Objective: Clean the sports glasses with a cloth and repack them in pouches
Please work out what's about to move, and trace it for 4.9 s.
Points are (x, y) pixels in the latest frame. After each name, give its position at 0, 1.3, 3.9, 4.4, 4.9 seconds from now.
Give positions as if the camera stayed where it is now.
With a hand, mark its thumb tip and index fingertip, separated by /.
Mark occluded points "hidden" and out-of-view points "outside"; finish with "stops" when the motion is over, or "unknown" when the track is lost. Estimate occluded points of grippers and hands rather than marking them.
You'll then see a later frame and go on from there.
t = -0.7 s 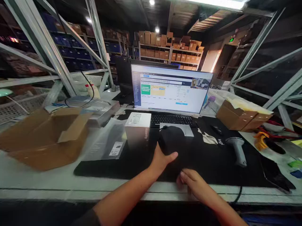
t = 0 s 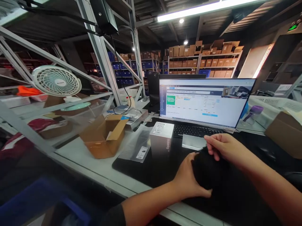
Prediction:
black zippered glasses case: (209, 169) (211, 187) hidden hidden hidden
gray drawstring pouch: hidden (216, 167) (216, 152) (216, 157) (225, 158)
left hand: (215, 195)/(202, 157) (206, 182)/(198, 186) (192, 148)/(193, 158) (190, 160)/(190, 160) (209, 155)/(203, 124)
right hand: (200, 137)/(209, 152) (219, 165)/(222, 168) unknown

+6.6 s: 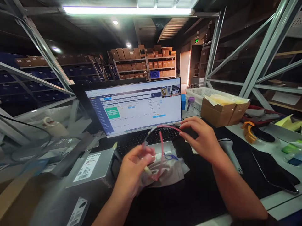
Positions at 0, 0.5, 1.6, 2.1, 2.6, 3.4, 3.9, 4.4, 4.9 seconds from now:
red sports glasses with mirrored lens: (155, 148) (135, 138) (150, 144) (151, 142) (166, 149) (157, 148) (164, 149) (169, 151) (166, 149)
pale cleaning cloth with zigzag edge: (194, 149) hidden (179, 140) (147, 163) (170, 142) (158, 160) (163, 160) (171, 148) (167, 145)
left hand: (152, 154)/(149, 152) (137, 142)/(133, 144) (152, 158)/(149, 160) (151, 160)/(154, 154) (160, 162)/(162, 158) (156, 165)/(152, 171) (159, 167)/(159, 170) (162, 171)/(164, 172) (158, 168)/(164, 163)
right hand: (180, 137)/(177, 136) (173, 144)/(172, 141) (181, 127)/(183, 136) (149, 170)/(152, 168) (172, 133)/(172, 133) (151, 159)/(151, 148) (159, 146)/(163, 149) (165, 142)/(172, 144) (162, 139)/(164, 141)

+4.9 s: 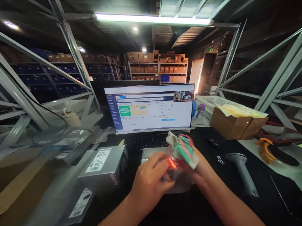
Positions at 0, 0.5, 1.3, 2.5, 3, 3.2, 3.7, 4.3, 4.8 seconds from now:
red sports glasses with mirrored lens: (178, 154) (175, 153) (169, 146) (171, 143) (179, 145) (173, 152) (171, 151) (175, 153) (179, 153)
pale cleaning cloth with zigzag edge: (183, 150) (183, 161) (210, 150) (167, 163) (165, 156) (183, 149) (182, 156) (173, 162) (178, 159)
left hand: (168, 173)/(174, 169) (166, 170)/(170, 166) (165, 167)/(164, 168) (161, 162)/(167, 160) (167, 164)/(169, 160) (167, 164)/(169, 163) (167, 167)/(165, 167) (167, 169)/(170, 168) (166, 171)/(170, 175)
right hand: (176, 144)/(177, 145) (170, 163)/(173, 160) (205, 146)/(197, 139) (180, 171)/(164, 161) (172, 175)/(160, 166) (194, 150)/(182, 144) (188, 145)/(186, 141) (177, 167)/(178, 159) (181, 160)/(182, 156)

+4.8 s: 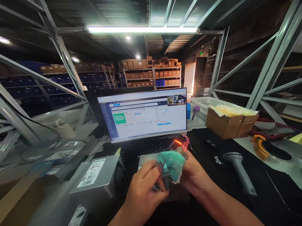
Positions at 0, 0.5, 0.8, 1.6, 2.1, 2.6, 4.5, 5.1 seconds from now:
red sports glasses with mirrored lens: (173, 158) (171, 156) (166, 158) (164, 157) (163, 159) (165, 150) hidden (216, 177)
pale cleaning cloth with zigzag edge: (171, 165) (171, 162) (163, 169) (177, 170) (176, 177) (201, 143) hidden hidden
small spray bottle with blue label: hidden hidden hidden hidden hidden outside outside (229, 177)
left hand: (161, 178)/(165, 182) (163, 177)/(162, 185) (159, 174)/(161, 177) (155, 172)/(158, 173) (154, 171)/(160, 172) (159, 170)/(160, 172) unknown
right hand: (174, 166)/(176, 161) (169, 167)/(173, 161) (166, 177)/(165, 179) (178, 166)/(172, 170) (173, 170)/(168, 180) (200, 144)/(201, 146) (294, 175)/outside (232, 195)/(221, 168)

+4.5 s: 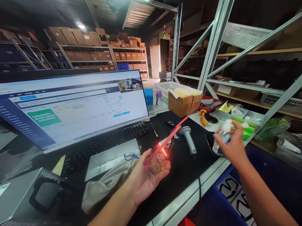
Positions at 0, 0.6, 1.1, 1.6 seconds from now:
small spray bottle with blue label: (223, 138) (172, 152) (171, 152) (174, 169)
right hand: (213, 135)/(226, 123) (178, 163)/(171, 145) (178, 163)/(170, 147) (179, 188)/(163, 170)

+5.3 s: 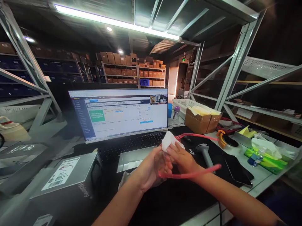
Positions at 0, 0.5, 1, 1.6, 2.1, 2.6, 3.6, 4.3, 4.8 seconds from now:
red sports glasses with mirrored lens: (169, 157) (168, 157) (162, 151) (162, 149) (161, 150) (159, 148) (156, 140) (174, 149) (182, 146)
white paper tissue: (170, 142) (170, 144) (163, 136) (167, 131) (167, 134) (167, 135) hidden (165, 175) (175, 169)
left hand: (162, 146)/(170, 159) (161, 145)/(170, 158) (155, 143)/(164, 154) (154, 143)/(162, 152) (154, 142)/(163, 152) (152, 141)/(159, 150) (159, 152)/(156, 151) (169, 161)/(173, 154) (174, 169)/(180, 153)
right hand: (175, 156)/(167, 149) (172, 158)/(174, 147) (167, 151)/(159, 143) (167, 145)/(161, 135) (167, 147)/(164, 137) (169, 146)/(165, 137) unknown

